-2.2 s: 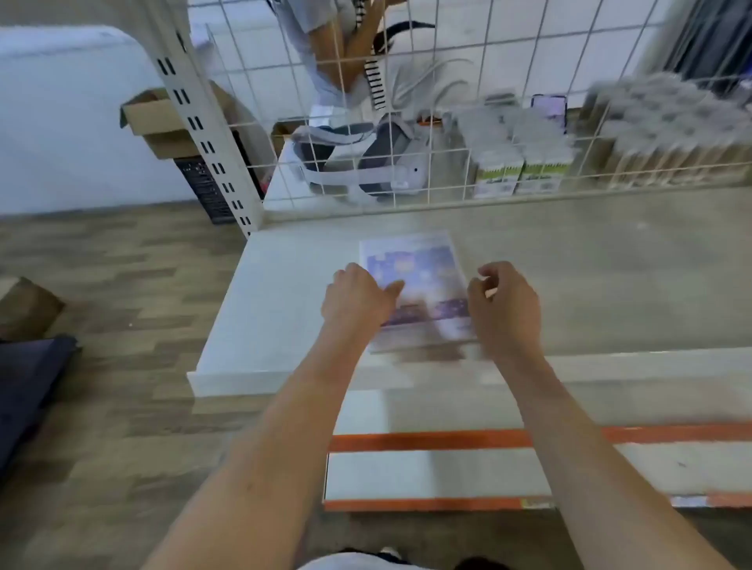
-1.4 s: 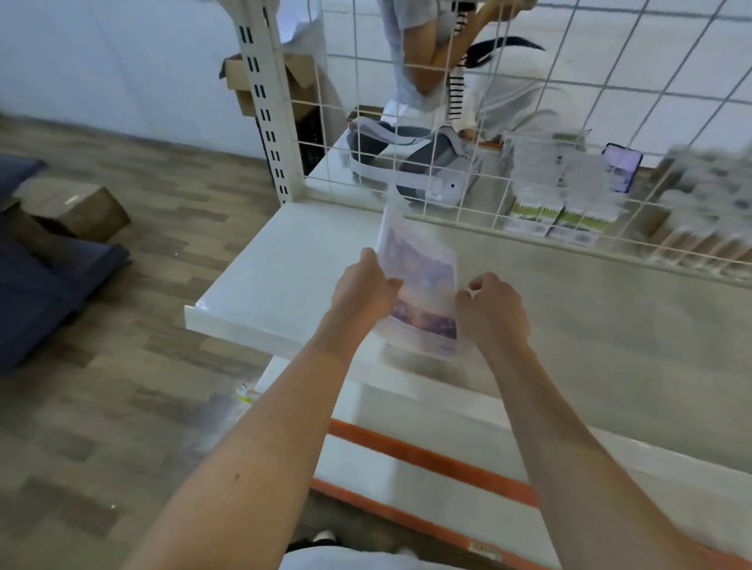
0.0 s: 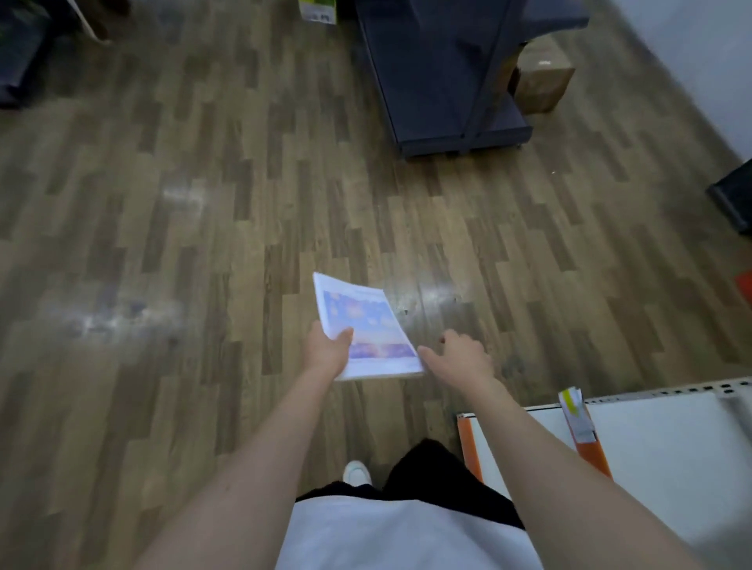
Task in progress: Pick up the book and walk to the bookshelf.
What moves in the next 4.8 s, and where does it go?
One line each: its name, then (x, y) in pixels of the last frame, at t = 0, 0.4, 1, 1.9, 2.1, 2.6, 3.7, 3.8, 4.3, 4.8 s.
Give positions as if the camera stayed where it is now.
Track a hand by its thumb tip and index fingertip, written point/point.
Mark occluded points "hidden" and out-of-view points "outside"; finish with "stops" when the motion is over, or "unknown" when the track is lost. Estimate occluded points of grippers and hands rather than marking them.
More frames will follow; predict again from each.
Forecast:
small notebook with sunset sky cover: (365, 330) (350, 253) (317, 136) (267, 29) (274, 0) outside outside outside outside outside
left hand: (348, 329)/(335, 323) (334, 243)/(322, 247) (305, 117)/(290, 129) (255, 5)/(243, 15) outside outside outside outside outside outside
right hand: (423, 345)/(444, 341) (410, 245)/(423, 244) (367, 107)/(380, 114) (302, 1)/(315, 8) outside outside outside outside outside outside

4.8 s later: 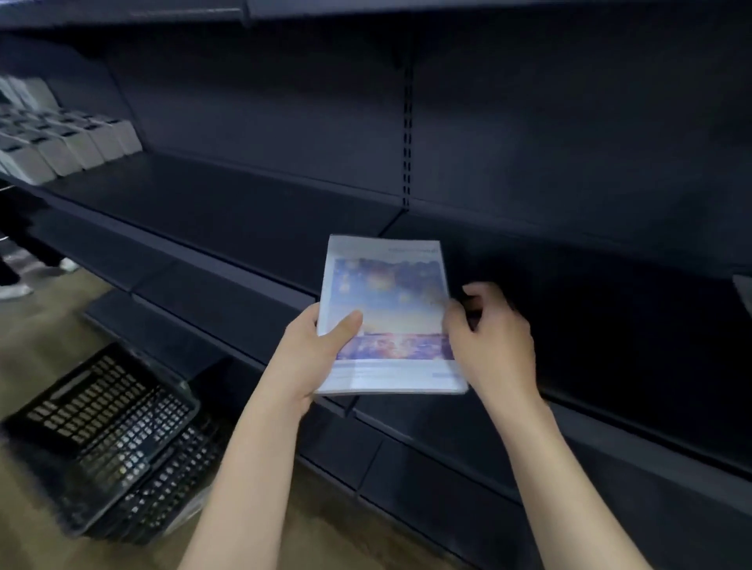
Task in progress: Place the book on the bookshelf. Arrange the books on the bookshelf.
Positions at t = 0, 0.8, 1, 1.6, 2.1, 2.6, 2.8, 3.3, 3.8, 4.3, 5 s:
small notebook with sunset sky cover: (389, 315) (430, 264) (429, 252) (433, 249) (429, 243) (422, 239) stops
left hand: (358, 307)/(353, 304) (416, 248)/(408, 248) (415, 235)/(411, 235) (411, 230)/(401, 244) (435, 247)/(434, 222) (497, 222)/(497, 219) (587, 217)/(585, 216) outside outside outside outside
right hand: (454, 298)/(462, 282) (517, 258)/(523, 249) (514, 246)/(521, 239) (503, 238)/(514, 232) (493, 241)/(504, 236) (548, 247)/(553, 242) (644, 241)/(644, 234) outside outside outside outside

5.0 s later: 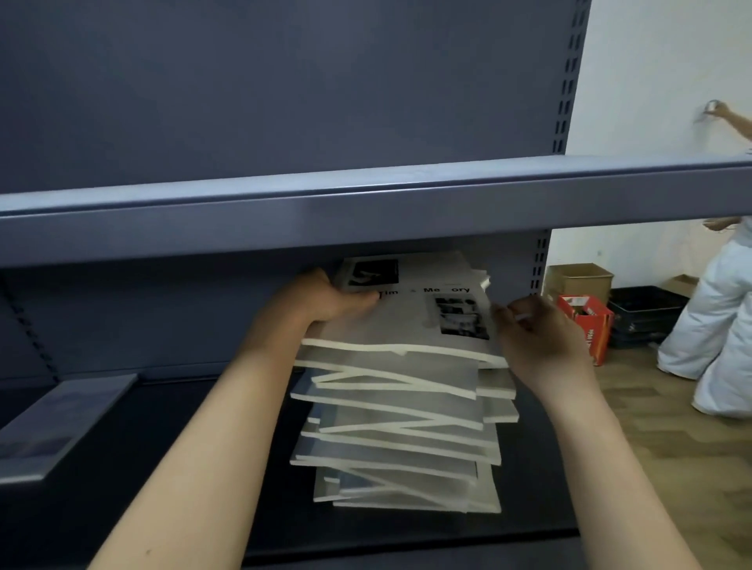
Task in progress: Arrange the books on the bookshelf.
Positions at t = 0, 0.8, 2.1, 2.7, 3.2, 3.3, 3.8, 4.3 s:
Time & Memory notebook with beige spine: (405, 306) (297, 326) (251, 339) (159, 383) (26, 468) (6, 471) outside outside
small notebook with sunset sky cover: hidden (417, 305) (376, 291) (279, 318) (187, 369) (176, 373) (79, 393) (22, 417)
left hand: (380, 292)/(328, 287) (254, 319)/(254, 316) (210, 311)/(220, 310) (108, 360)/(122, 352) outside outside outside outside
right hand: (498, 301)/(495, 325) (423, 284)/(458, 310) (393, 298)/(436, 297) (305, 289)/(332, 279) (208, 354)/(225, 335) (198, 359)/(213, 353) (102, 383)/(115, 386) (37, 411)/(57, 417)

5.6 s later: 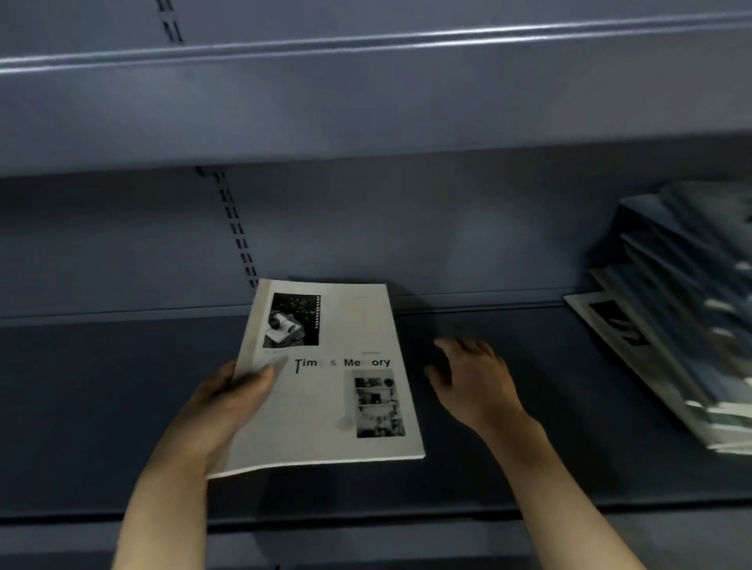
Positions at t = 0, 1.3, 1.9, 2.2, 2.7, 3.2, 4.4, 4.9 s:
Time & Memory notebook with beige spine: (323, 374) (436, 377) (434, 376) (460, 399) stops
Time & Memory notebook with photo collage and vertical title: (719, 217) (719, 217) (719, 217) (719, 217) (719, 217) outside (605, 295) (547, 305)
left hand: (277, 365)/(281, 363) (462, 382)/(428, 338) (486, 377)/(449, 334) (556, 325)/(513, 262) outside/(714, 243) outside/(740, 248) (597, 267)/(531, 272) (526, 273)/(484, 274)
right hand: (427, 361)/(435, 330) (506, 367)/(509, 339) (520, 360)/(522, 325) (596, 298)/(591, 265) outside outside outside outside

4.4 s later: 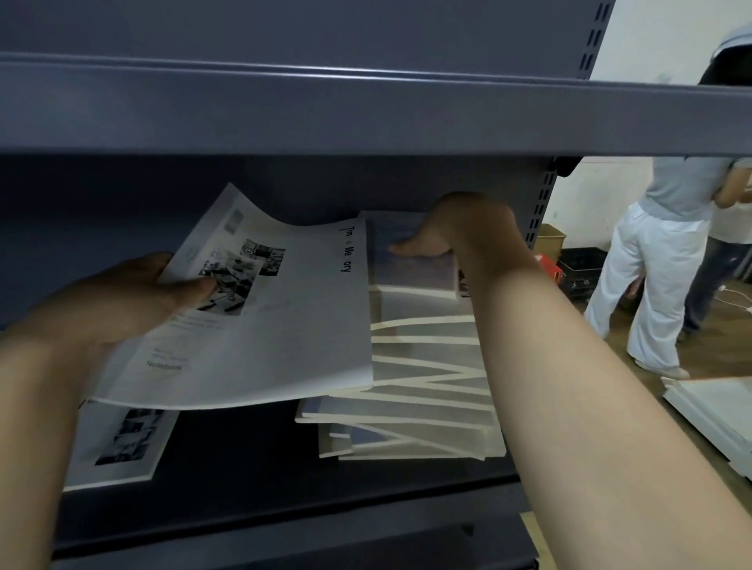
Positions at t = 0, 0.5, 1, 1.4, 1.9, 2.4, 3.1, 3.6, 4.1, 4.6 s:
Time & Memory notebook with photo collage and vertical title: (259, 311) (230, 322) (221, 327) (214, 325) (213, 327) (97, 354) (24, 395) (102, 406) (86, 400) (77, 402)
small notebook with blue painted cover: (409, 253) (396, 254) (400, 247) (396, 255) (388, 255) (257, 292) (199, 317) (212, 328) (202, 322) (144, 303)
left hand: (213, 285)/(200, 291) (176, 291)/(173, 292) (173, 294)/(175, 293) (179, 284)/(185, 288) (182, 281)/(193, 279) (65, 314)/(70, 314) outside (42, 385)/(41, 358) (65, 408)/(106, 370) (25, 385)/(37, 356)
right hand: (387, 247)/(431, 242) (378, 250)/(434, 235) (386, 247)/(444, 235) (372, 260)/(440, 249) (369, 253)/(440, 239) (251, 266)/(272, 229) (172, 303)/(193, 253) (190, 314)/(214, 262) (179, 308)/(201, 254) (107, 285)/(130, 231)

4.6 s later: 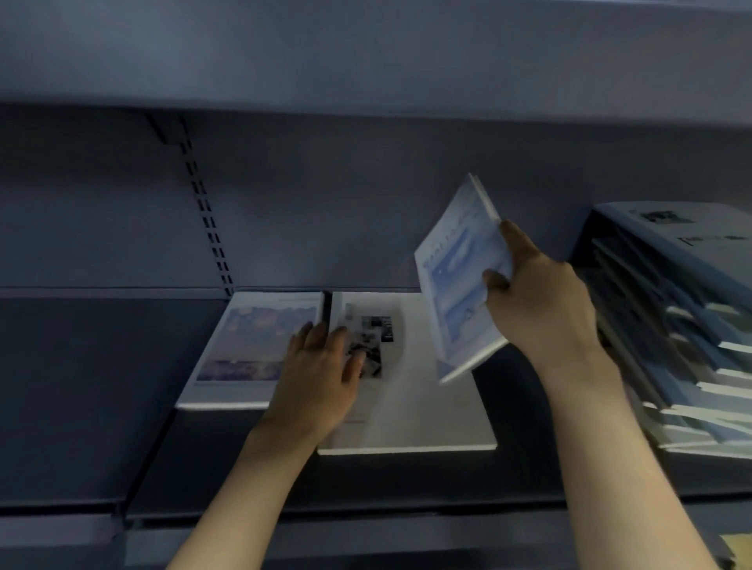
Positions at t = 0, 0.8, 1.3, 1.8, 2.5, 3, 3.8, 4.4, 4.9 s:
small notebook with blue painted cover: (463, 280) (246, 341) (264, 342) stops
Time & Memory notebook with blue spine: (699, 241) (699, 241) (699, 241) (699, 241) (699, 241) (694, 267) (616, 277) (569, 298) (555, 286)
left hand: (362, 351)/(347, 322) (137, 377)/(125, 352) (159, 378)/(151, 355) (280, 337)/(272, 316) (667, 246)/(633, 238) outside/(721, 289) (711, 275)/(721, 262) (671, 299)/(619, 273) (636, 291)/(616, 272)
right hand: (491, 262)/(505, 208) (275, 340)/(283, 314) (284, 359)/(293, 329) (352, 303)/(361, 289) (749, 230)/(740, 196) outside outside outside outside

